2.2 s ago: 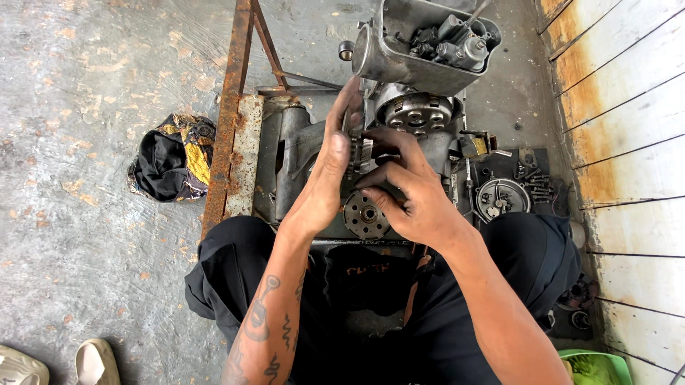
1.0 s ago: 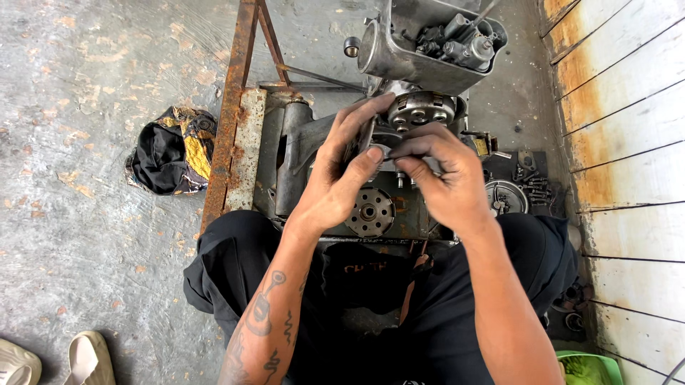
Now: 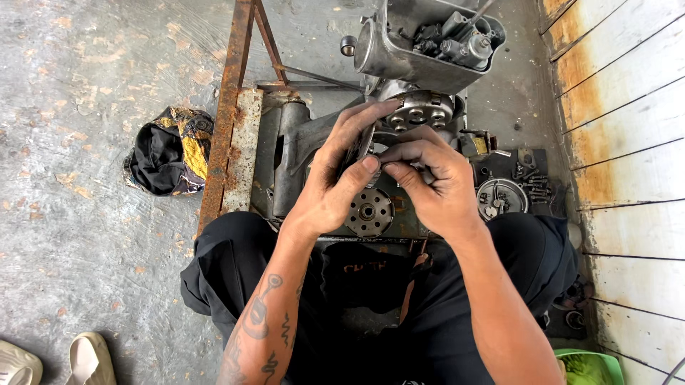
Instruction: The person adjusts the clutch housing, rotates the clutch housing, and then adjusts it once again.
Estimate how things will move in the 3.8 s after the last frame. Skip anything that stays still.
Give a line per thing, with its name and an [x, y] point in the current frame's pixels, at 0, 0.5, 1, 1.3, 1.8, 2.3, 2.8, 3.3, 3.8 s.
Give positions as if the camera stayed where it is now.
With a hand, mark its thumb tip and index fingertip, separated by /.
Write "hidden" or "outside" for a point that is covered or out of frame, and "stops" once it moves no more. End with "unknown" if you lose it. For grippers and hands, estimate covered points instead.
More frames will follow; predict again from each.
left hand: [376, 160]/[393, 108] [374, 162]/[394, 107] [369, 159]/[391, 103] [364, 153]/[380, 95] [344, 134]/[353, 73] [374, 148]/[374, 89] [377, 149]/[381, 90] [374, 159]/[384, 95] [377, 160]/[385, 96]
right hand: [385, 161]/[385, 158] [388, 156]/[386, 154] [395, 156]/[389, 153] [388, 173]/[381, 172] [366, 181]/[363, 176] [401, 151]/[399, 142] [391, 155]/[387, 153] [406, 148]/[403, 144] [394, 155]/[388, 152]

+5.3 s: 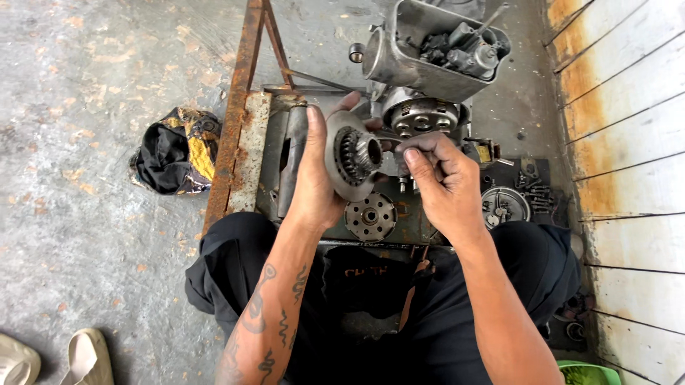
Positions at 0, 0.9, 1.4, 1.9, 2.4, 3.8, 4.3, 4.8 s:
round metal clutch housing plate with gear: [353, 155] [376, 157] [385, 161] [378, 160] [383, 159] [377, 156] stops
left hand: [310, 112]/[357, 94] [377, 136]/[390, 103] [384, 138]/[406, 118] [377, 141]/[388, 115] [382, 142]/[393, 111] [365, 133]/[370, 91] [358, 129]/[368, 93] [366, 129]/[375, 94]
right hand: [410, 152]/[401, 152] [396, 156]/[398, 143] [395, 158]/[398, 151] [385, 161]/[388, 156] [389, 157]/[392, 154] [408, 155]/[406, 147] [399, 146]/[396, 140] [381, 155]/[383, 150]

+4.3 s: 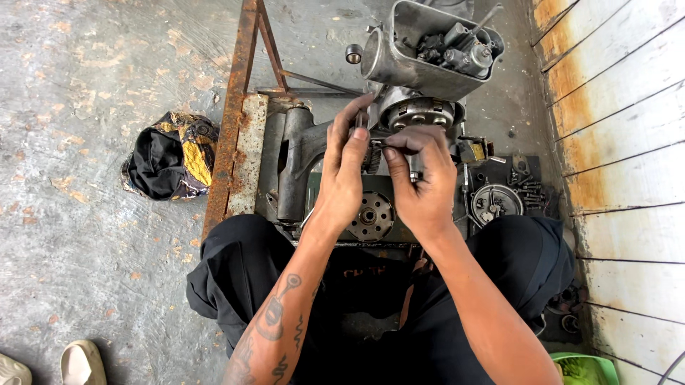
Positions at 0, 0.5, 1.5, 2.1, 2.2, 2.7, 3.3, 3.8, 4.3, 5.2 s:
round metal clutch housing plate with gear: [368, 152] [373, 153] [365, 153] [365, 163] [362, 178] [369, 209] [367, 203] [368, 204] [372, 205] [373, 205]
left hand: [360, 128]/[368, 92] [367, 127]/[374, 94] [353, 128]/[363, 95] [363, 152]/[365, 116] [358, 171]/[362, 134] [370, 215]/[373, 167] [365, 209]/[373, 160] [369, 215]/[376, 163] [366, 218]/[374, 162] [377, 225]/[384, 164]
right hand: [399, 144]/[396, 139] [382, 154]/[383, 148] [378, 150]/[380, 144] [383, 165]/[380, 160] [379, 186]/[372, 181] [389, 221]/[387, 218] [385, 216]/[382, 216] [385, 217]/[382, 216] [397, 205]/[396, 201] [386, 211]/[385, 207]

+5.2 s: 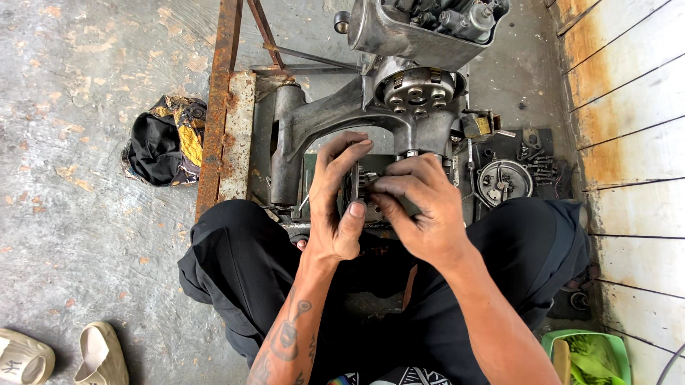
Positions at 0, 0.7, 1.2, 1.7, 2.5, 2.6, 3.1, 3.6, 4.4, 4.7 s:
round metal clutch housing plate with gear: [359, 186] [357, 186] [353, 185] [360, 190] [361, 192] [366, 193] stops
left hand: [359, 208]/[368, 141] [357, 207]/[368, 141] [352, 205]/[364, 139] [360, 217]/[372, 148] [358, 218]/[372, 147] [361, 220]/[377, 149] [367, 220]/[384, 149] [369, 222]/[384, 151] stops
right hand: [374, 192]/[373, 188] [375, 191]/[373, 187] [371, 193]/[370, 190] [377, 192]/[378, 184] [391, 183]/[386, 177] [387, 184]/[386, 178] [381, 185]/[382, 180] [381, 188]/[381, 184] [387, 180]/[387, 178] [383, 182]/[383, 180]

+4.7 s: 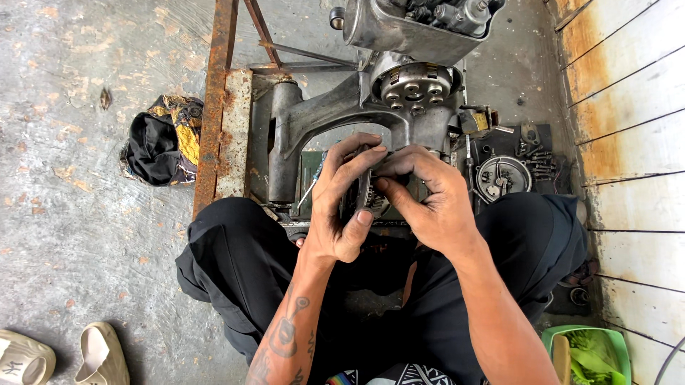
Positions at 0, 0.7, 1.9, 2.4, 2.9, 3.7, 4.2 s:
round metal clutch housing plate with gear: [364, 190] [368, 192] [370, 196] [370, 195] [368, 195] [341, 179] [341, 181]
left hand: [368, 218]/[384, 148] [366, 219]/[385, 150] [363, 224]/[388, 154] [369, 223]/[394, 155] [368, 222]/[393, 156] [334, 156]/[338, 131] [333, 152]/[339, 133]
right hand: [379, 177]/[379, 175] [384, 175]/[383, 171] [382, 175]/[381, 170] [383, 179]/[382, 176] [385, 181]/[385, 177] [348, 187]/[349, 182] [355, 185]/[354, 182]

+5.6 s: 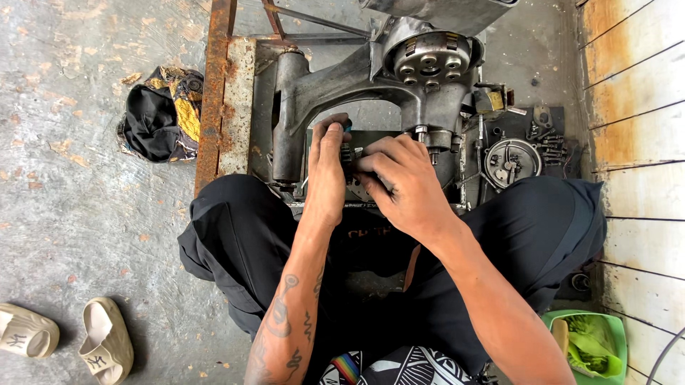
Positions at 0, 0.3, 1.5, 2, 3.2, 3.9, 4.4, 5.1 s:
round metal clutch housing plate with gear: [348, 157] [346, 157] [362, 152] [366, 149] [372, 157] [373, 160] [376, 162] [377, 165]
left hand: [336, 125]/[345, 115] [335, 126]/[343, 116] [363, 162]/[377, 105] [365, 155]/[378, 105] [378, 169]/[395, 114] [377, 175]/[396, 116] [382, 176]/[401, 117] [385, 185]/[405, 122]
right hand: [360, 173]/[362, 171] [361, 172]/[363, 169] [385, 156]/[387, 149] [380, 157]/[380, 152] [387, 161]/[390, 155] [388, 160]/[391, 155] [391, 159]/[393, 155] [396, 159]/[398, 157]

